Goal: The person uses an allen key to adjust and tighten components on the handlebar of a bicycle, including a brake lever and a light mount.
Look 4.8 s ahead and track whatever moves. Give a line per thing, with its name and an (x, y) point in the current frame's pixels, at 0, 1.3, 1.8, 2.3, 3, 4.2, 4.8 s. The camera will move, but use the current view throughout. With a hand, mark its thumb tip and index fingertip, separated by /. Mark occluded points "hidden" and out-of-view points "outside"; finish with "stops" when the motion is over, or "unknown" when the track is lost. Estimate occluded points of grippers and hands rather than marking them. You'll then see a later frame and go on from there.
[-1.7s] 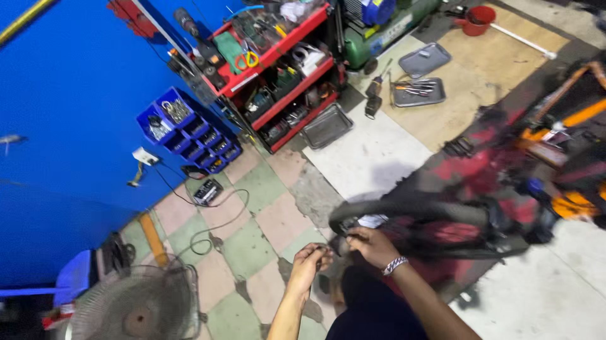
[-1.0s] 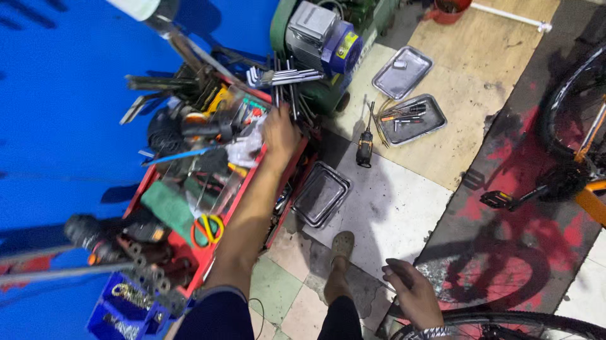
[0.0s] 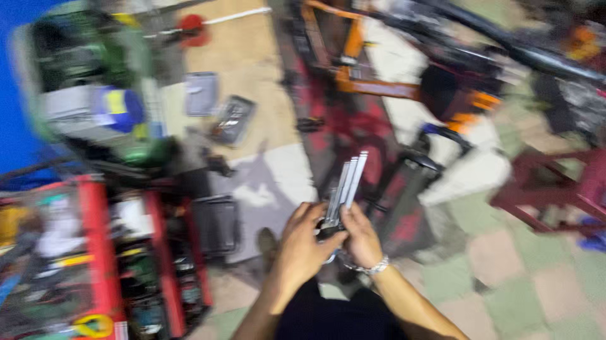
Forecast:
allen key set in blue holder: (341, 198) outside outside outside outside outside outside
left hand: (342, 237)/(326, 208) outside outside outside outside outside outside
right hand: (343, 209)/(333, 198) outside outside outside outside outside outside

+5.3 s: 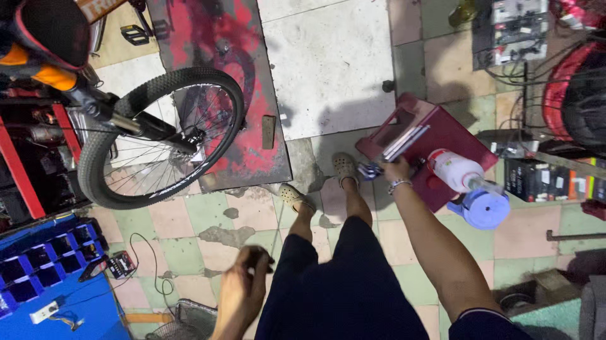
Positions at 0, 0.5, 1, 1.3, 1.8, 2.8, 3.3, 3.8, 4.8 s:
allen key set in blue holder: (390, 153) (416, 160) (276, 228) hidden hidden hidden hidden hidden (410, 197)
thin silver allen key: (273, 246) (301, 265) (158, 236) (16, 260) outside outside outside (22, 239) (300, 269)
left hand: (263, 257)/(262, 254) (294, 280)/(291, 275) (156, 275)/(157, 273) (38, 300)/(58, 292) outside (17, 296)/(34, 287) (31, 283)/(26, 281) (42, 273)/(66, 264) (271, 269)/(275, 270)
right hand: (370, 150)/(380, 140) (408, 154)/(426, 156) (158, 238)/(155, 239) (25, 261)/(23, 261) outside (6, 250)/(7, 260) outside (21, 232)/(26, 239) (384, 196)/(407, 211)

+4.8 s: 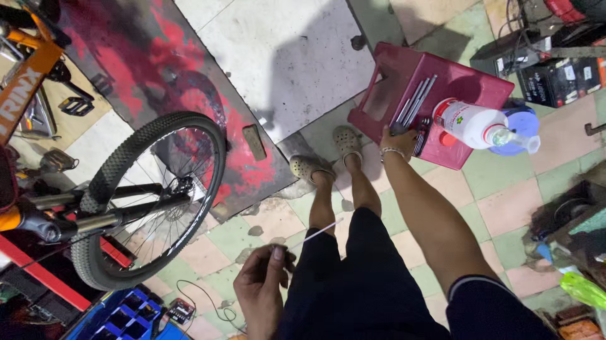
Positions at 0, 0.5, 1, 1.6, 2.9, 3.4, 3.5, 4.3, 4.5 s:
allen key set in blue holder: (411, 107) (375, 119) (269, 169) (157, 230) (146, 203) (127, 224) (119, 241) (130, 214) (138, 227)
thin silver allen key: (312, 235) (306, 225) (195, 336) outside outside outside outside outside outside
left hand: (279, 249)/(286, 247) (280, 245)/(284, 245) outside outside outside outside outside (65, 338)/(89, 335) outside
right hand: (382, 119)/(414, 123) (368, 113)/(358, 117) (290, 173)/(236, 197) (142, 269)/(85, 270) (128, 226)/(93, 241) (112, 254)/(74, 278) (105, 276)/(52, 305) (132, 262)/(88, 236) (138, 270)/(103, 257)

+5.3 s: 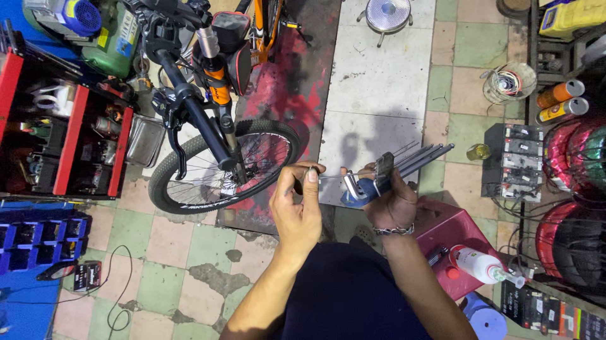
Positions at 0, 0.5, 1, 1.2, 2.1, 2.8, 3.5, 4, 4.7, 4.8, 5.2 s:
allen key set in blue holder: (388, 170) (395, 174) (386, 182) (386, 183) (412, 210) (459, 247) (470, 233) hidden hidden hidden hidden
thin silver allen key: (336, 176) (362, 183) hidden hidden hidden hidden hidden hidden hidden hidden hidden
thinner silver allen key: hidden hidden hidden hidden (394, 255) (374, 251) (361, 249) (240, 185) (209, 180) (212, 181) (217, 188)
left hand: (313, 171)/(315, 174) (340, 192)/(336, 195) (351, 207)/(348, 192) (348, 208)/(348, 194) (382, 264)/(378, 258) (377, 313)/(374, 307) (361, 246)/(364, 247) (243, 214)/(254, 220) (215, 209)/(235, 208) (218, 210)/(238, 209) (223, 219)/(242, 217)
right hand: (398, 172)/(383, 164) (404, 175)/(390, 165) (380, 190)/(368, 173) (376, 193)/(365, 174) (417, 206)/(393, 202) (446, 243)/(449, 247) (364, 233)/(351, 246) (242, 190)/(247, 203) (212, 181)/(213, 188) (215, 182)/(215, 189) (221, 187)/(221, 195)

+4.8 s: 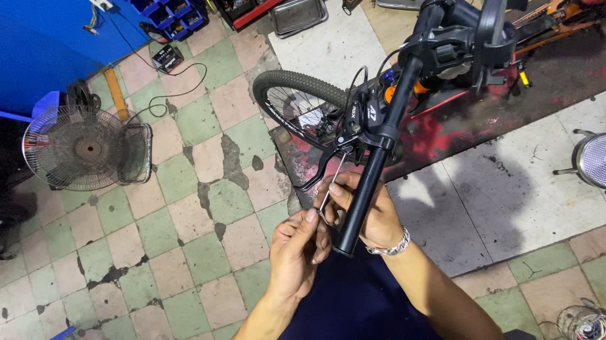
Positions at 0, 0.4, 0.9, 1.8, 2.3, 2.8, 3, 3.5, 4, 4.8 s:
thinner silver allen key: (332, 183) (329, 194) (328, 196) (320, 189) (319, 189) (322, 197) (322, 197) (327, 201) (329, 206) (340, 195)
left hand: (310, 212)/(322, 229) (305, 222)/(319, 240) (309, 229)/(322, 242) (298, 220)/(313, 238) (304, 221)/(307, 243) (307, 246)/(306, 237) (315, 239)/(308, 234) (304, 236)/(306, 257) (328, 247)/(317, 249) (318, 228)/(317, 243)
right hand: (334, 188)/(327, 192) (332, 198)/(325, 203) (333, 199)/(327, 200) (325, 193)/(312, 192) (322, 195)/(311, 194) (322, 198)/(310, 197) (327, 199)/(314, 197) (331, 202)/(318, 201) (334, 205)/(322, 203) (346, 195)/(334, 194)

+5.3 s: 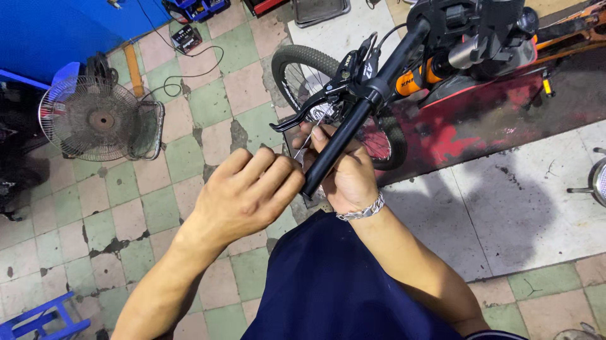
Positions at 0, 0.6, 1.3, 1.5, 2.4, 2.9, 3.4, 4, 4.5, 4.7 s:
thinner silver allen key: (307, 140) (314, 141) (339, 171) (340, 171) (345, 171) (352, 164) (331, 154) (359, 151) (378, 147) (380, 146)
orange and black bicycle: (417, 77) (417, 77) (405, 93) (406, 92) (406, 93) (402, 69) (384, 31) (386, 5) (404, 2) (407, 6)
left hand: (285, 179)/(288, 172) (321, 189)/(265, 117) (323, 165)/(279, 140) (322, 163)/(271, 131) (324, 163)/(274, 127) (326, 162)/(263, 99) (325, 170)/(266, 92) (293, 118)/(273, 102) (303, 124)/(269, 104) (299, 117)/(279, 108)
right hand: (318, 132)/(307, 129) (322, 145)/(313, 141) (349, 172)/(339, 168) (347, 173)/(336, 168) (353, 172)/(346, 171) (359, 168)/(352, 165) (335, 150)/(332, 149) (363, 144)/(358, 152) (378, 142)/(373, 151) (379, 141)/(374, 150)

